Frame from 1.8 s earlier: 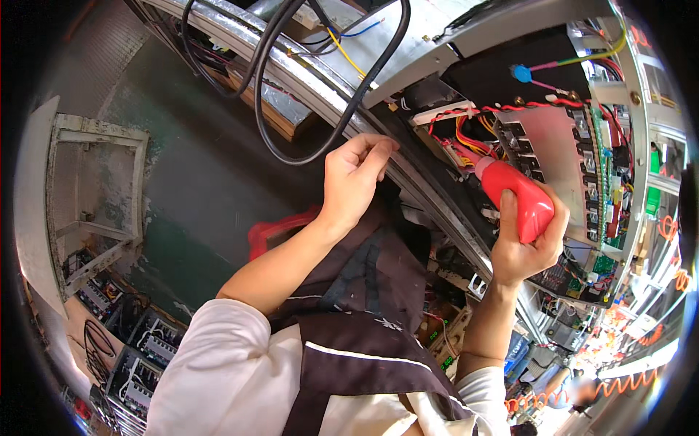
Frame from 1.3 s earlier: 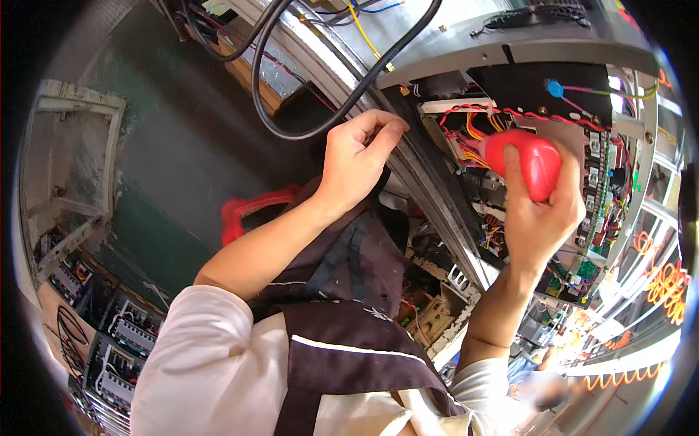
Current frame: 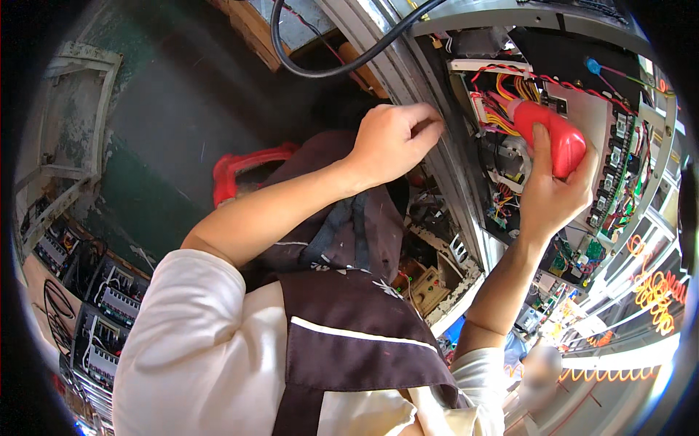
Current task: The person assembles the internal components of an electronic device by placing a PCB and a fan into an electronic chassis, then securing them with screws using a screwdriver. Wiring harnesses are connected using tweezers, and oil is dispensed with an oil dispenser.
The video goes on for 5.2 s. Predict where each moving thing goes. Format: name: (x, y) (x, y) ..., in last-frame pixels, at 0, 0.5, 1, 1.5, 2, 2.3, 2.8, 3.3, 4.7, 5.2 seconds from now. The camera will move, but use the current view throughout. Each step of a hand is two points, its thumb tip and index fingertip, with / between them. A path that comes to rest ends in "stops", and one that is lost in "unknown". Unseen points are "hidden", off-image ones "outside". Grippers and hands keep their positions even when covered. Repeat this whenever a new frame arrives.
red squeeze bottle with long nozzle: (546, 133) (540, 115) (524, 208) (501, 205) (510, 197) (525, 188) (498, 186) (485, 187) (543, 298) (545, 301)
left hand: (438, 126)/(435, 121) (416, 183)/(411, 182) (441, 137)/(449, 127) (509, 128)/(501, 114) (509, 118)/(483, 112) (510, 118)/(487, 114) (511, 115)/(487, 110) (521, 83)/(517, 81) unknown
right hand: (536, 125)/(570, 126) (526, 107)/(556, 99) (530, 213)/(540, 212) (504, 209)/(510, 210) (501, 188)/(528, 198) (518, 176)/(543, 187) (485, 186)/(516, 189) (471, 193)/(507, 192) (541, 316)/(546, 302) (545, 313)/(548, 306)

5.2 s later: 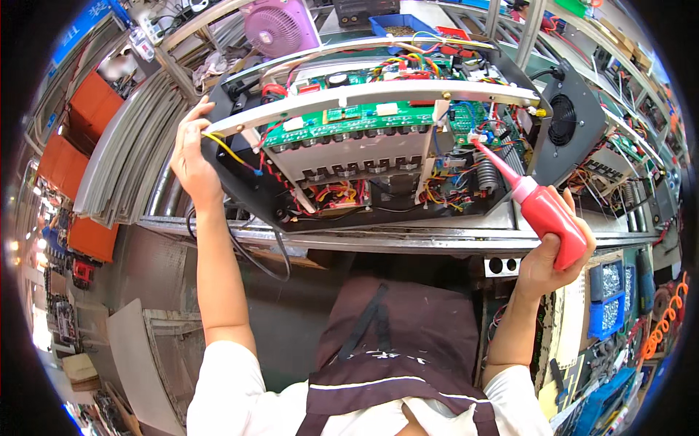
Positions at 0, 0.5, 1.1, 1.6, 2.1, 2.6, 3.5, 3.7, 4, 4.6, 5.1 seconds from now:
red squeeze bottle with long nozzle: (548, 220) (551, 218) (586, 232) (566, 234) (547, 245) (550, 243) (557, 209) (557, 207) (558, 207) (567, 197) (581, 171)
left hand: (191, 126)/(210, 126) (193, 124)/(211, 116) (188, 121)/(210, 116) (180, 130)/(202, 124) (174, 129)/(196, 128) (171, 134)/(193, 124) (181, 135)/(203, 136) (180, 136)/(204, 140) (179, 138)/(200, 143) stops
right hand: (555, 233)/(574, 213) (557, 228)/(579, 213) (604, 260)/(603, 234) (587, 245)/(577, 220) (566, 253)/(559, 235) (569, 253)/(562, 233) (564, 222)/(575, 206) (562, 222)/(574, 206) (556, 223)/(576, 206) (581, 207)/(583, 195) (595, 172)/(591, 161)

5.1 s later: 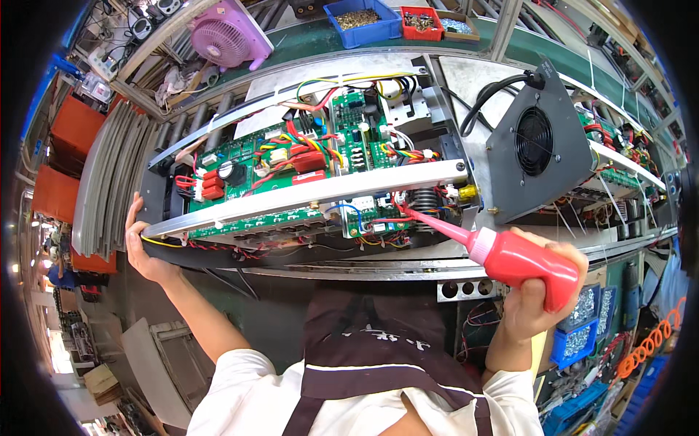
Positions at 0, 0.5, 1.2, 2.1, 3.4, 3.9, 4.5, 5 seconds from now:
red squeeze bottle with long nozzle: (524, 264) (512, 277) (521, 253) (478, 347) (432, 231) (458, 329) (460, 326) (436, 328)
left hand: (131, 233)/(149, 231) (131, 234)/(149, 229) (135, 229)/(152, 219) (137, 226)/(150, 211) unknown
right hand: (534, 285)/(551, 239) (507, 301)/(545, 259) (531, 259)/(558, 238) (466, 336)/(517, 357) (409, 217)/(437, 184) (455, 312)/(482, 333) (460, 314)/(476, 334) (440, 322)/(448, 335)

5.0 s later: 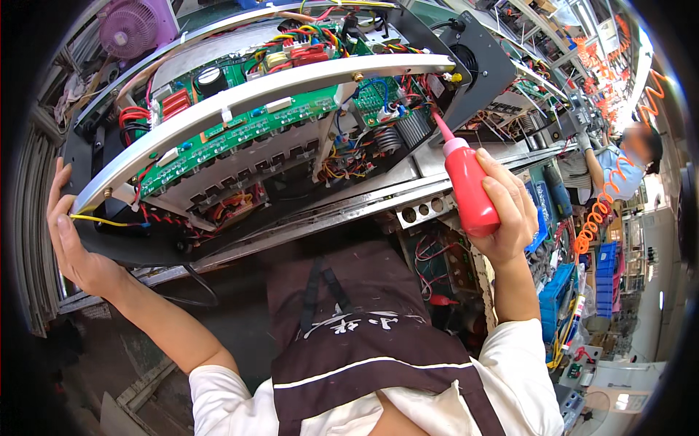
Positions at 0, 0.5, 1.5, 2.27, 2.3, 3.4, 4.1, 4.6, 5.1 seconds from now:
red squeeze bottle with long nozzle: (470, 186) (435, 179) (448, 176) (433, 153) (433, 153) (508, 171) (533, 106) (523, 65) (534, 64)
left hand: (61, 219)/(74, 190) (62, 218)/(76, 190) (67, 219)/(79, 196) (69, 217)/(80, 195) (69, 217)/(80, 195) (75, 207)/(81, 194) (68, 190)/(81, 176) (72, 164)/(87, 187) (78, 171)/(86, 183)
right hand: (464, 188)/(492, 174) (437, 186)/(438, 184) (458, 188)/(459, 161) (447, 166)/(443, 141) (446, 167)/(441, 141) (500, 169)/(531, 157) (556, 116)/(525, 87) (545, 60)/(516, 47) (556, 52)/(535, 51)

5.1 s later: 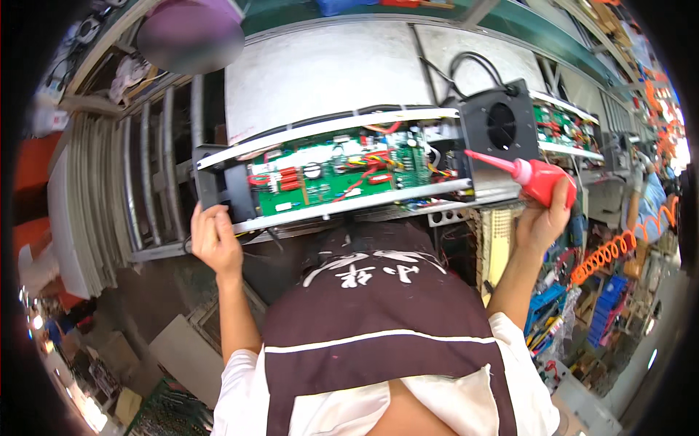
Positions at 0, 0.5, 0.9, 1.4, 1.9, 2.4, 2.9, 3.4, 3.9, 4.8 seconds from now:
red squeeze bottle with long nozzle: (543, 182) (362, 180) (333, 182) (345, 174) (339, 195) (467, 164) (442, 159) (445, 159) (451, 162) (385, 217)
left hand: (220, 211)/(224, 213) (233, 205)/(232, 219) stops
right hand: (566, 180)/(553, 168) (357, 192)/(386, 149) (320, 194)/(342, 155) (334, 177)/(360, 148) (326, 202)/(350, 171) (486, 157)/(482, 147) (432, 158)/(461, 135) (432, 162)/(460, 137) (440, 163)/(466, 138) (389, 225)/(393, 203)

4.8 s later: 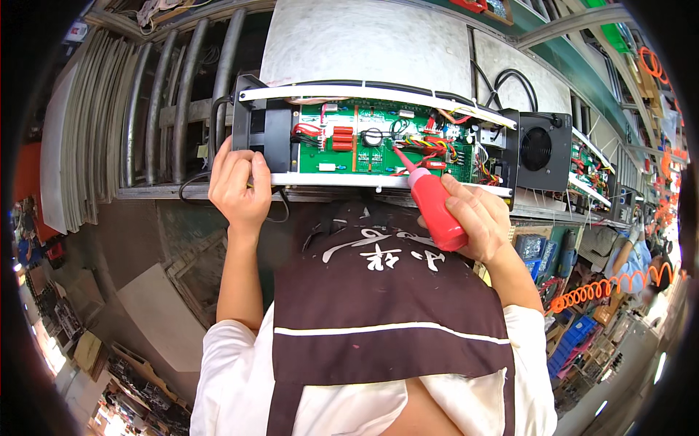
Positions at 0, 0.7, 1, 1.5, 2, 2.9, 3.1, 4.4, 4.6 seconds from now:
red squeeze bottle with long nozzle: (436, 206) (446, 208) (446, 209) (518, 208) (523, 193) (525, 189) (521, 192) (537, 184) (539, 186)
left hand: (258, 153)/(255, 165) (255, 152)/(254, 166) (254, 153)/(253, 166) (253, 154)/(252, 164) (245, 155)/(248, 162) stops
right hand: (434, 215)/(452, 194) (434, 211)/(462, 196) (430, 214)/(465, 198) (524, 214)/(545, 198) (521, 185)/(545, 181) (514, 181)/(538, 175) (512, 184)/(535, 178) (537, 176)/(552, 174) (538, 177)/(554, 177)

